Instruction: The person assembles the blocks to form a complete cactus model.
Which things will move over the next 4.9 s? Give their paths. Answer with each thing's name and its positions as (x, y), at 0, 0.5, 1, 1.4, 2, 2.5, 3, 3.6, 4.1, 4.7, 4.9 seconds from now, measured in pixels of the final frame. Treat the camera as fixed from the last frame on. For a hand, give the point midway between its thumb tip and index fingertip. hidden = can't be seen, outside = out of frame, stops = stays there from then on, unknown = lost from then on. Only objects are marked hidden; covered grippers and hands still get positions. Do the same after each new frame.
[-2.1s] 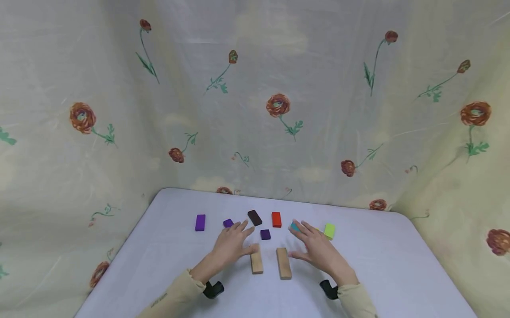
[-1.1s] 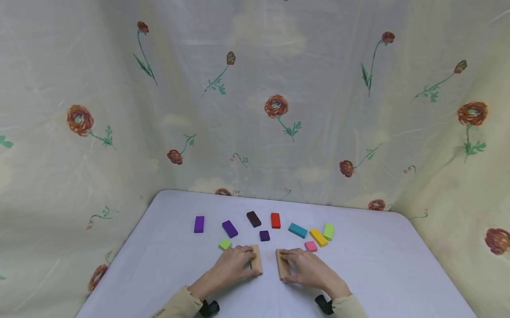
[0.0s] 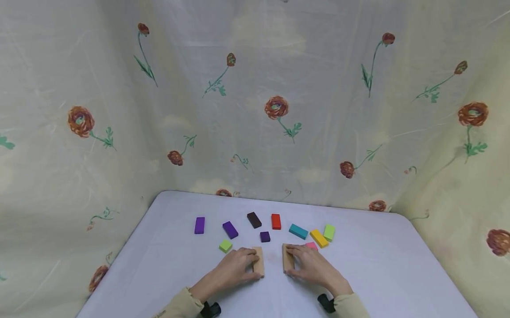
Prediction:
long wooden block: (259, 262) (265, 266) (270, 274) (274, 285) (276, 292) stops
long wooden block: (288, 259) (287, 258) (288, 259) (287, 258) (288, 258) (287, 258) (288, 258) (286, 255) (277, 250) stops
left hand: (266, 261) (271, 265) (276, 274) (280, 284) (281, 291) stops
right hand: (289, 254) (288, 254) (288, 254) (289, 254) (289, 254) (291, 251) (290, 251) (288, 247) (279, 244) stops

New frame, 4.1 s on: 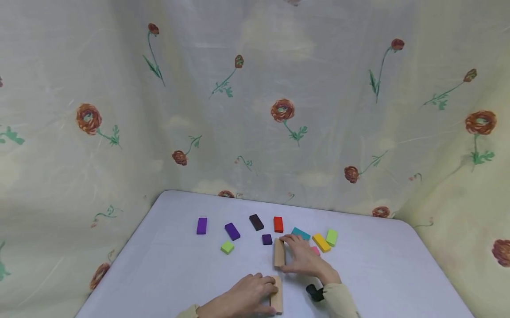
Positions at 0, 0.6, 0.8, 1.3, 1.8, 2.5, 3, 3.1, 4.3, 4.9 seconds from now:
left hand: (282, 293) (282, 293) (282, 294) (282, 292) (282, 292) (285, 281) stops
right hand: (282, 248) (281, 246) (283, 245) (284, 242) (284, 243) (284, 246) (285, 244) (285, 243) (277, 228) (272, 232)

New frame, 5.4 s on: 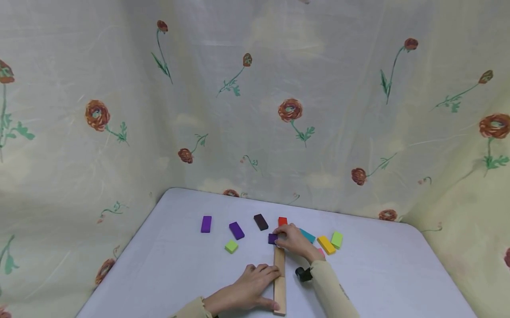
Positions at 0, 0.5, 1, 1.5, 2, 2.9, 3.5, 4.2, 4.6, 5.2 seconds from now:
right hand: (278, 233) (285, 233) (285, 235) (285, 237) (285, 238) (313, 233) (329, 234) (327, 238) stops

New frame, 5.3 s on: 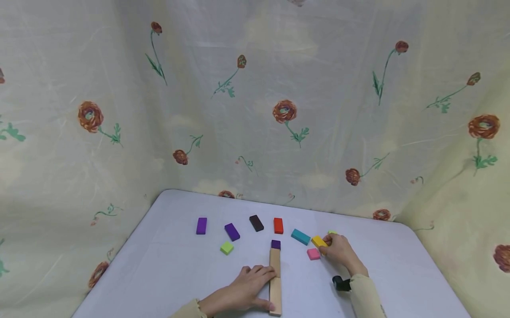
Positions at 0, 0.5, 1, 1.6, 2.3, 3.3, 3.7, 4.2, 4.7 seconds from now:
yellow block: (320, 244) (322, 245) (324, 247) (325, 244) (300, 247) (290, 257) stops
right hand: (323, 241) (324, 241) (325, 242) (325, 240) (303, 244) (292, 253) (291, 253) (301, 238) (315, 236)

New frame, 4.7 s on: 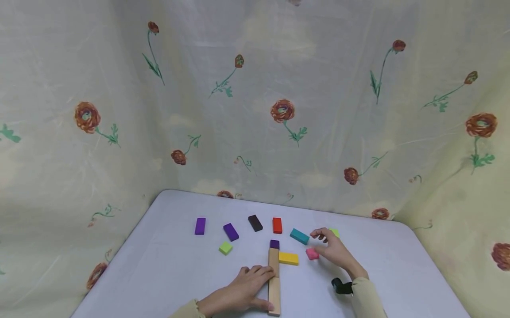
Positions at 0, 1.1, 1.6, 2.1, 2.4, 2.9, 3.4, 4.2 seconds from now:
lime green rectangular block: (335, 233) (334, 235) (333, 237) (315, 236) (301, 237) (294, 242) (297, 242) (298, 245)
right hand: (314, 236) (335, 230) (334, 232) (317, 230) (304, 232) (297, 236) (300, 236) (301, 240)

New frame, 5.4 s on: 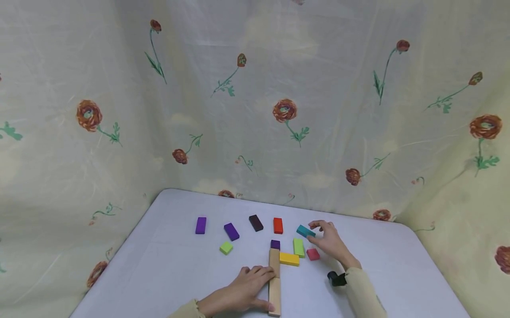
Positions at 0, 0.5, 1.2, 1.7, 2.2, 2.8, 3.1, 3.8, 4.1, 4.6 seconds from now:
teal block: (306, 232) (306, 233) (310, 235) (315, 236) (315, 235) (316, 234) (314, 233) (298, 229) stops

